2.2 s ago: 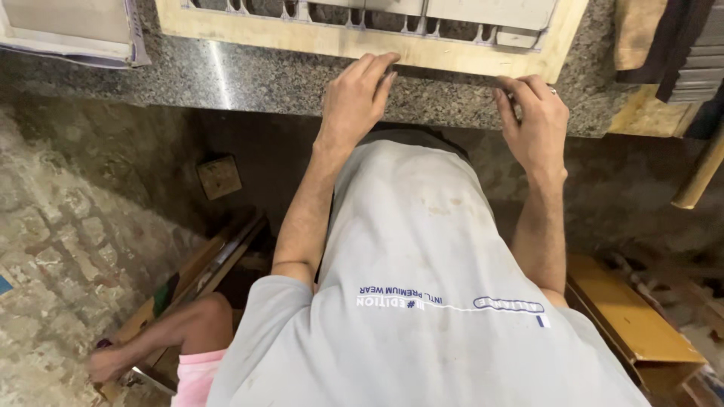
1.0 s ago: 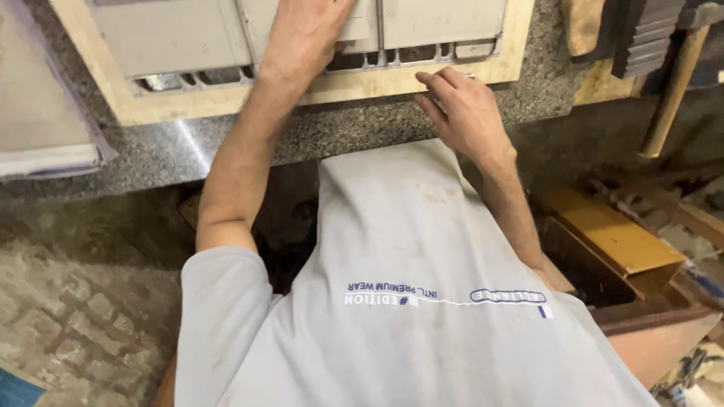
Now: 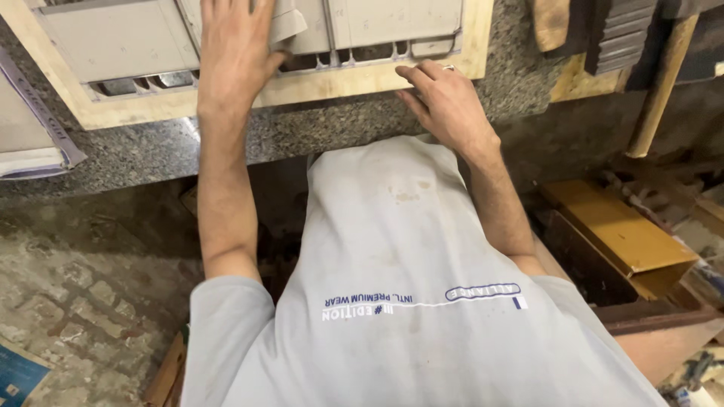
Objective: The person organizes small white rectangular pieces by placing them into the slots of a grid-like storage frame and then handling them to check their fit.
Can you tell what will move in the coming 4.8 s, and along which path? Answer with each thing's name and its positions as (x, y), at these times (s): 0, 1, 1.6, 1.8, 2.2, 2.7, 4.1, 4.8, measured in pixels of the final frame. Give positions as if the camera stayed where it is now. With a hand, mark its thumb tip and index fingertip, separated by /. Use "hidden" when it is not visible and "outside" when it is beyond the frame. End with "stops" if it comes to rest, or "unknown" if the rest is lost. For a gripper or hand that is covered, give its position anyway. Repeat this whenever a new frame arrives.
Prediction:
right hand: (402, 95)/(403, 70) (456, 33)/(459, 13) (444, 30)/(449, 10) (414, 42)/(414, 19) (321, 46)/outside (302, 35)/outside (415, 332)/(405, 336) outside

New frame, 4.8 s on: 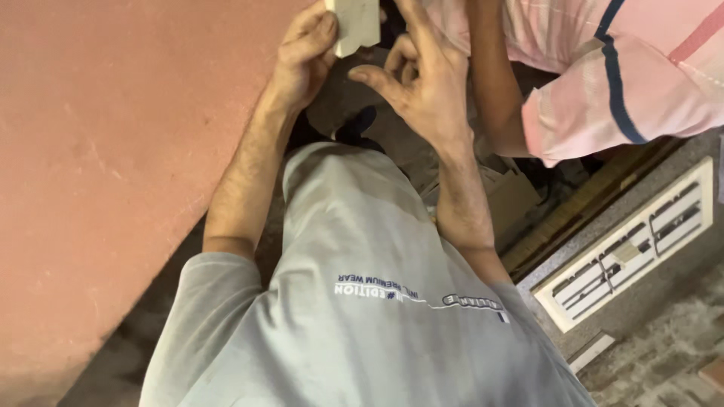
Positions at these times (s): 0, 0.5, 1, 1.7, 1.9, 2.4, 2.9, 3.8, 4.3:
white notched card piece: (356, 23) (374, 35) (388, 50) (409, 53) (417, 64) (477, 128) (514, 178) (591, 222) (607, 282)
left hand: (333, 30)/(368, 14) (354, 44)/(382, 29) (367, 57)/(398, 43) (383, 58)/(419, 42) (397, 69)/(434, 54) (457, 135)/(479, 113) (500, 180)/(518, 161) (605, 223)/(589, 211) (604, 275)/(605, 270)
right hand: (351, 77)/outside (337, 89)/(378, 2) (344, 136)/(375, 67) (385, 159)/(412, 115) (394, 164)/(416, 130) (450, 197)/(459, 188) (506, 220)/(519, 207) (565, 235)/(613, 231) (597, 282)/(627, 295)

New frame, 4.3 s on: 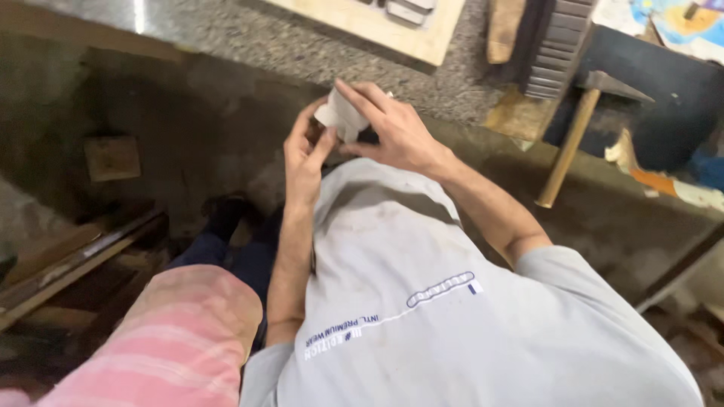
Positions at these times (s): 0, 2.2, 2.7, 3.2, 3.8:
white notched card piece: (343, 113) hidden hidden hidden outside
left hand: (335, 126)/(328, 97) outside outside outside outside

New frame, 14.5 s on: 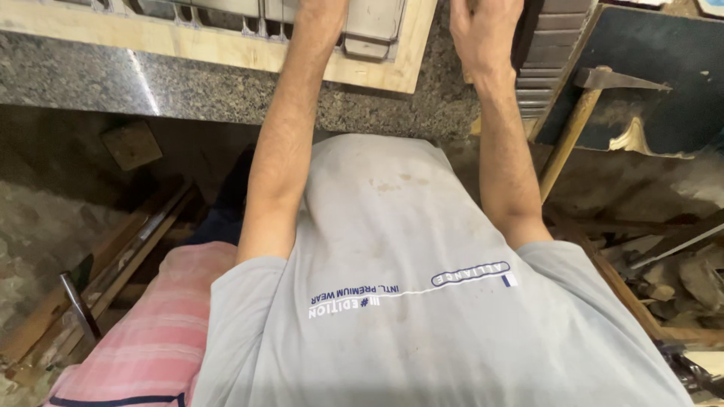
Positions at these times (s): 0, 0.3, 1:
wooden frame with metal grid slots: (238, 28) (238, 28) outside

